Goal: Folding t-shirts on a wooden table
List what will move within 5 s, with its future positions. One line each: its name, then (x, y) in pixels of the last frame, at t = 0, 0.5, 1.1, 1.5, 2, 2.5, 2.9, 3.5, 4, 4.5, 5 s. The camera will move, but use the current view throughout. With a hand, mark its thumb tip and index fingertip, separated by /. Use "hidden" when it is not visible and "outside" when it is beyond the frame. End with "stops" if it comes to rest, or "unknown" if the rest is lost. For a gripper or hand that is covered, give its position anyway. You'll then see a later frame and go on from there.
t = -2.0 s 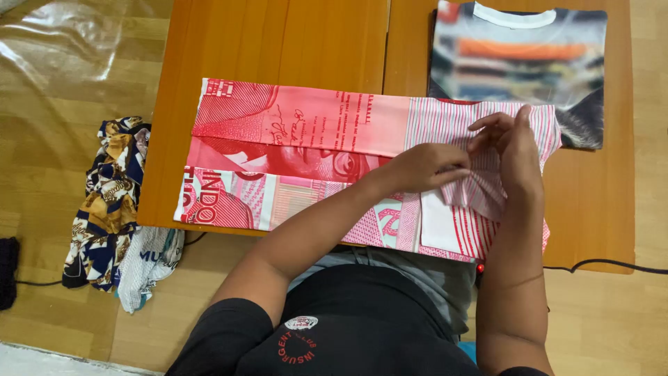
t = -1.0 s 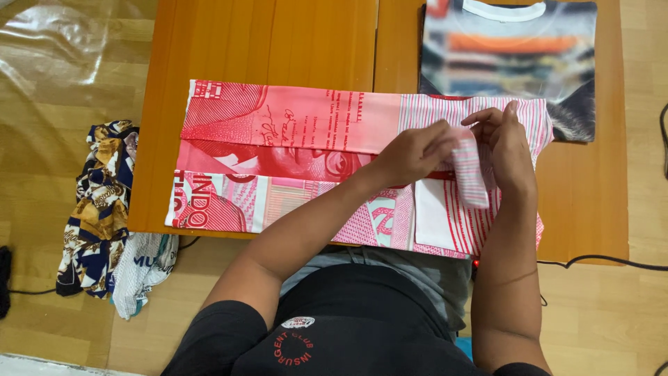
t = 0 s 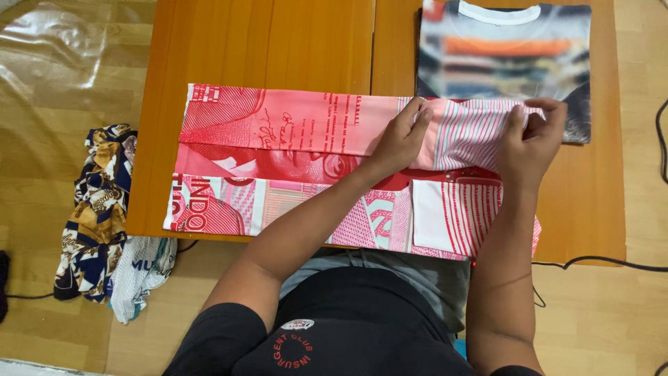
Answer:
left hand: (429, 110)/(425, 123) (433, 113)/(420, 121) (432, 125)/(423, 109) (432, 126)/(426, 108) (435, 125)/(439, 117) (430, 125)/(439, 123) (433, 127)/(437, 123) (433, 129)/(438, 124) (443, 133)/(453, 105) (413, 138)/(417, 105) (248, 114)/(233, 86)
right hand: (521, 107)/(526, 108) (502, 111)/(501, 114) (520, 115)/(538, 91) (517, 117)/(528, 115) (521, 120)/(529, 117) (505, 151)/(521, 147) (529, 156)/(527, 147) (538, 100)/(552, 99) (438, 141)/(450, 107) (424, 145)/(450, 105) (424, 147)/(452, 108)

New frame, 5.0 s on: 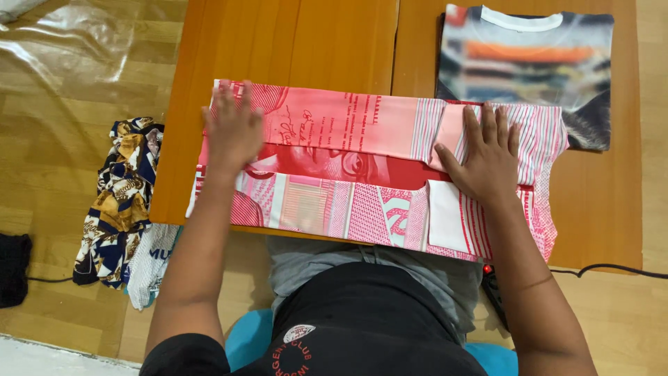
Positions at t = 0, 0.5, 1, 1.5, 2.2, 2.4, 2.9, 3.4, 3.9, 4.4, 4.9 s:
pink banknote-print t-shirt: (378, 169) (377, 170) (380, 169) (391, 170) (389, 169) (394, 169) (395, 170) (406, 167) stops
left hand: (261, 110)/(247, 82) (223, 117)/(212, 105) (245, 116)/(239, 103) (256, 170)/(229, 150) (232, 204)/(221, 197) (239, 213)/(233, 201) (251, 202)/(244, 204) (296, 211)/(297, 205) (310, 207)/(307, 202) (321, 228)/(326, 204) (332, 226)/(323, 224)
right hand: (437, 147)/(467, 108) (435, 149)/(465, 108) (307, 116)/(308, 105) (267, 111)/(277, 94) (290, 82)/(276, 79) (271, 100)/(278, 85) (286, 102)/(290, 84) (338, 81)/(328, 71) (329, 89)/(325, 65) (345, 97)/(345, 73) (334, 104)/(343, 109)

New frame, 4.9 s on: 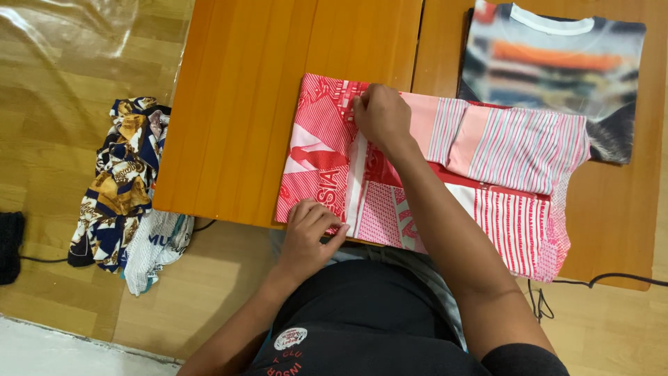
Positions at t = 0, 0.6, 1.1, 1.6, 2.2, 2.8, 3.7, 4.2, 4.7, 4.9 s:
left hand: (348, 228)/(339, 226) (332, 212)/(332, 207) (350, 211)/(330, 167) (338, 185)/(315, 151) (340, 200)/(313, 166) (330, 205)/(315, 182) (324, 128)/(308, 106) (320, 83)/(310, 65) (315, 72)/(317, 52) (315, 75)/(317, 55)
right hand: (355, 103)/(365, 109) (342, 91)/(352, 73) (317, 121)/(334, 81) (303, 122)/(309, 86) (303, 121)/(307, 85) (302, 117)/(308, 85) (306, 125)/(306, 86) (306, 122)/(312, 84) (302, 127)/(310, 92) (285, 187)/(294, 144)

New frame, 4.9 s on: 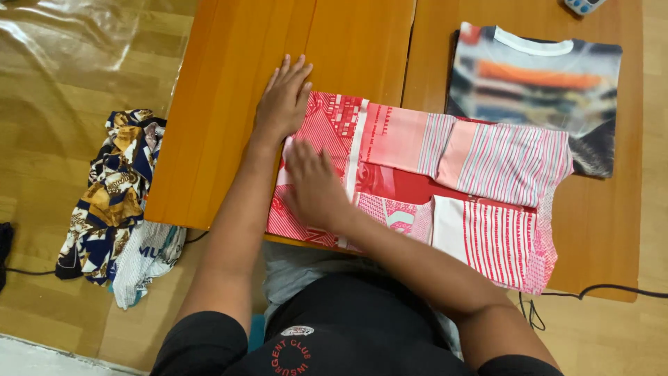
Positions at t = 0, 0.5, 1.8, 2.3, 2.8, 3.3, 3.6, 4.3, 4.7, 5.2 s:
left hand: (309, 83)/(311, 64) (310, 88)/(303, 82) (301, 99)/(309, 90) (296, 98)/(305, 94) (296, 96)/(304, 89) (305, 104)/(308, 88) (309, 97)/(314, 71) (297, 108)/(319, 105) (304, 104)/(321, 100) (313, 110)/(324, 102)
right hand: (279, 190)/(288, 149) (272, 242)/(269, 198) (388, 156)/(376, 149) (539, 138)/(541, 145) (547, 124)/(543, 129) (444, 148)/(450, 133) (270, 236)/(275, 220) (271, 238)/(287, 225) (300, 230)/(309, 221) (300, 230)/(315, 230)

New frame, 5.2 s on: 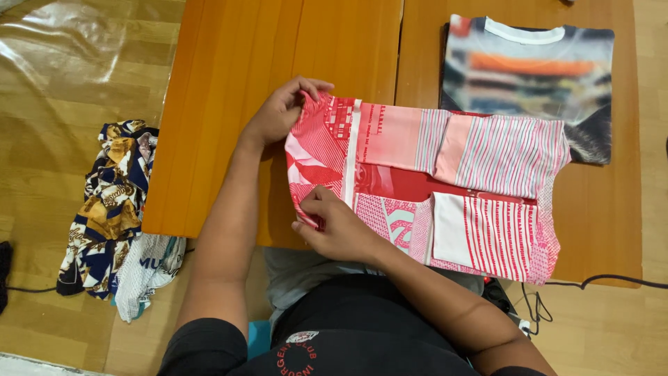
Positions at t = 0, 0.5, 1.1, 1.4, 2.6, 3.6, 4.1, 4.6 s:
pink banknote-print t-shirt: (421, 183) (420, 184) (385, 175) (331, 169) (391, 176) (383, 192) (392, 191) (389, 188)
left hand: (307, 110)/(317, 101) (311, 96)/(319, 92) (251, 72)/(256, 70) (200, 72)/(209, 64) (457, 105)/(454, 103) (330, 150)/(317, 154) (326, 150)/(313, 158) (325, 137)/(318, 140)
right hand: (297, 230)/(312, 229) (296, 232)/(311, 231) (269, 226)/(277, 226) (248, 239)/(249, 244) (439, 251)/(447, 276) (471, 158)/(482, 165) (440, 159)/(453, 144) (417, 173)/(432, 142)

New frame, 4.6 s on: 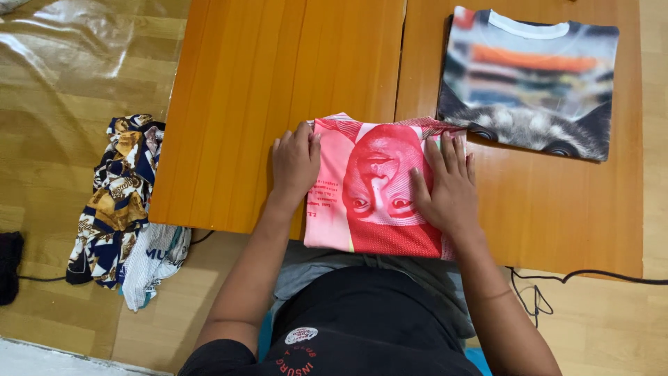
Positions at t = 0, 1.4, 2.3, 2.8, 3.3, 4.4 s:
pink banknote-print t-shirt: (384, 188) (386, 190) (384, 184) (385, 180) (385, 170) (385, 174)
left hand: (319, 136)/(312, 139) (320, 139)/(311, 143) (354, 177)/(356, 169) (375, 196)/(371, 159) (369, 192)/(366, 159) (395, 233)/(388, 173)
right hand: (412, 172)/(428, 141) (458, 134)/(496, 103) (413, 187)/(428, 154) (389, 195)/(408, 159) (389, 184)/(407, 150) (394, 202)/(398, 176)

